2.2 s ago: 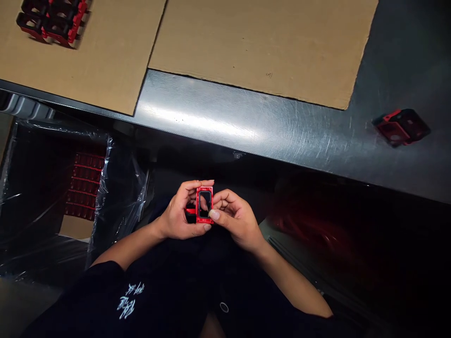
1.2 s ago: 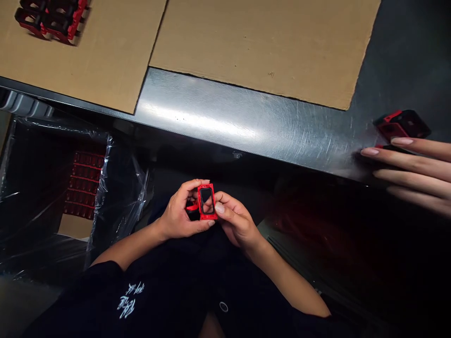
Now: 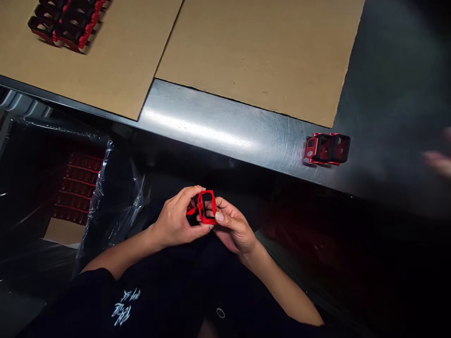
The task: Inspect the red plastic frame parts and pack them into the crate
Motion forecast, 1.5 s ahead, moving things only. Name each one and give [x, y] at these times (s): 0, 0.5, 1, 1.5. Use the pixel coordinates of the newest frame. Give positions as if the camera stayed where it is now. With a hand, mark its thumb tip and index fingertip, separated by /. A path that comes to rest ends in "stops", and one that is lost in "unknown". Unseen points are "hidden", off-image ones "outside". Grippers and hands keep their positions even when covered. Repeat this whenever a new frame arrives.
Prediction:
left hand: [210, 220]/[205, 190] [194, 204]/[195, 203] [206, 223]/[208, 204] [205, 226]/[207, 197]
right hand: [215, 213]/[211, 209] [217, 203]/[221, 198] [215, 199]/[215, 197] [213, 200]/[214, 196]

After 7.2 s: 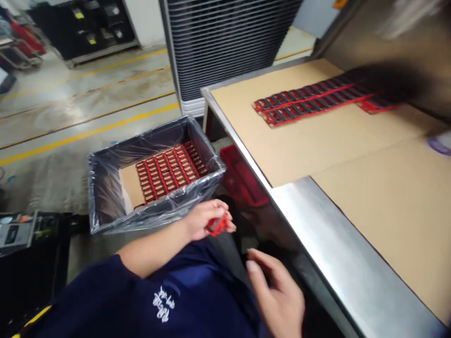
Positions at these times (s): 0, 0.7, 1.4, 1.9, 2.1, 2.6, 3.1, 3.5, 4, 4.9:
red and black plastic frame parts: [218, 224] [272, 284] [273, 285] [273, 285] [272, 285] [270, 284] [270, 285] [270, 286] [269, 286] [275, 289]
left hand: [228, 209]/[225, 209] [278, 279]/[275, 268] [277, 301]/[278, 271] [275, 300]/[279, 270] [274, 300]/[278, 271] [268, 301]/[277, 272] [268, 303]/[278, 273] [267, 301]/[277, 273] [266, 297]/[277, 273] [268, 292]/[279, 270]
right hand: [252, 262]/[252, 252] [258, 294]/[256, 289] [260, 296]/[259, 294] [259, 294]/[261, 292] [257, 294]/[259, 290] [254, 295]/[258, 289] [254, 295]/[258, 288] [254, 295]/[259, 288] [254, 296]/[258, 290] [262, 299]/[265, 290]

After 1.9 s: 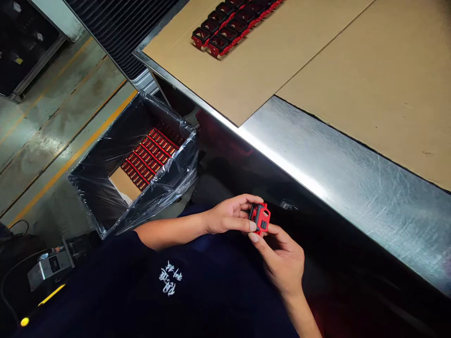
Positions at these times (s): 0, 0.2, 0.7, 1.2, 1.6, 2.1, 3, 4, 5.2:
red and black plastic frame parts: [259, 219] [260, 219] [259, 219] [259, 220] [259, 221] [259, 221] [261, 222] [265, 234] [262, 230]
left hand: [259, 230]/[264, 204] [258, 231]/[264, 205] [256, 234]/[264, 206] [257, 235]/[265, 207] [254, 234]/[264, 207] [254, 232]/[264, 207] [253, 227]/[263, 203] [253, 248]/[276, 215] [264, 249]/[278, 208]
right hand: [249, 232]/[253, 229] [249, 232]/[253, 227] [248, 234]/[253, 227] [247, 234]/[252, 227] [247, 234]/[253, 227] [248, 235]/[253, 228] [248, 234]/[253, 226] [274, 245]/[264, 233] [259, 235]/[256, 235]

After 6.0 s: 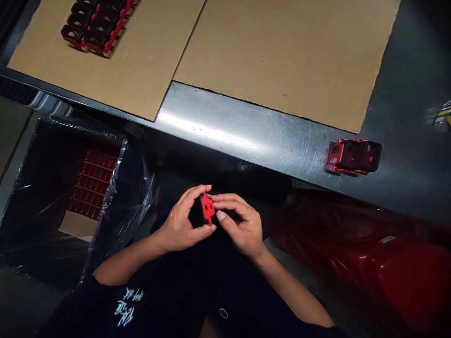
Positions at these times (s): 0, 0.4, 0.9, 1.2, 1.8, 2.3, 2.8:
left hand: [213, 225]/[208, 186] [208, 218]/[210, 186] [208, 214]/[198, 194] [209, 216]/[201, 197] [221, 230]/[190, 177] [209, 224]/[209, 190] [210, 230]/[199, 191]
right hand: [218, 211]/[212, 207] [216, 211]/[212, 206] [207, 214]/[211, 200] [212, 214]/[214, 204] [217, 203]/[208, 203] [215, 200]/[211, 199] [212, 209]/[205, 205]

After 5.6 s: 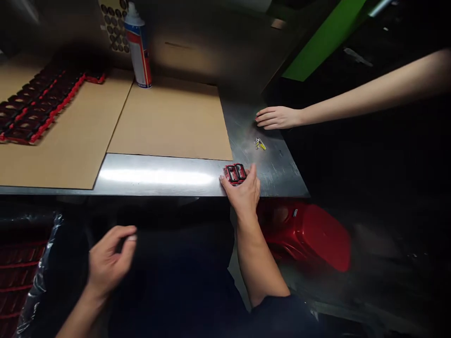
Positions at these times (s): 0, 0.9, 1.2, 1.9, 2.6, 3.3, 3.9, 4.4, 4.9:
red and black plastic frame parts: [235, 174] [155, 261] [158, 258] [147, 256] [149, 250] [152, 252] [153, 255] [158, 254] [158, 260]
right hand: [226, 176]/[253, 163] [154, 284]/[154, 236] [156, 276]/[156, 234] [164, 274]/[161, 236] [163, 267]/[164, 267] [164, 266]/[159, 267] [172, 254]/[165, 251] [159, 266]/[159, 249] [176, 259]/[173, 252]

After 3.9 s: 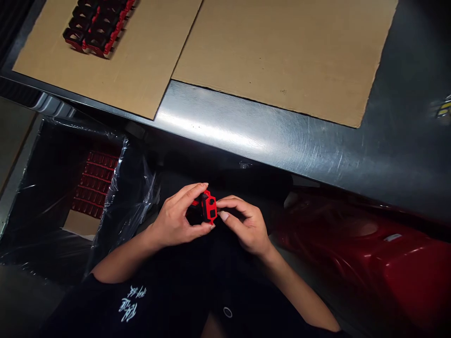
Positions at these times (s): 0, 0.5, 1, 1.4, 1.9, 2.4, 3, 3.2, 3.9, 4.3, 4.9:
red and black plastic frame parts: [205, 207] [211, 209] [211, 217] [209, 214] [207, 209] [200, 213] [207, 219] stops
left hand: [210, 220]/[210, 185] [208, 218]/[214, 190] [212, 241]/[210, 192] [217, 235]/[215, 190] [206, 229]/[215, 195] [208, 237]/[197, 195] [213, 232]/[207, 205] [213, 235]/[204, 205] [213, 235]/[207, 206] [213, 234]/[206, 204] [212, 238]/[202, 199]
right hand: [219, 212]/[213, 206] [204, 217]/[206, 201] [224, 220]/[221, 211] [223, 210]/[212, 203] [212, 215]/[205, 217] [216, 215]/[209, 202] [212, 215]/[204, 213] [212, 217]/[201, 213] [213, 218]/[202, 214] [211, 218]/[200, 214] [216, 218]/[202, 211]

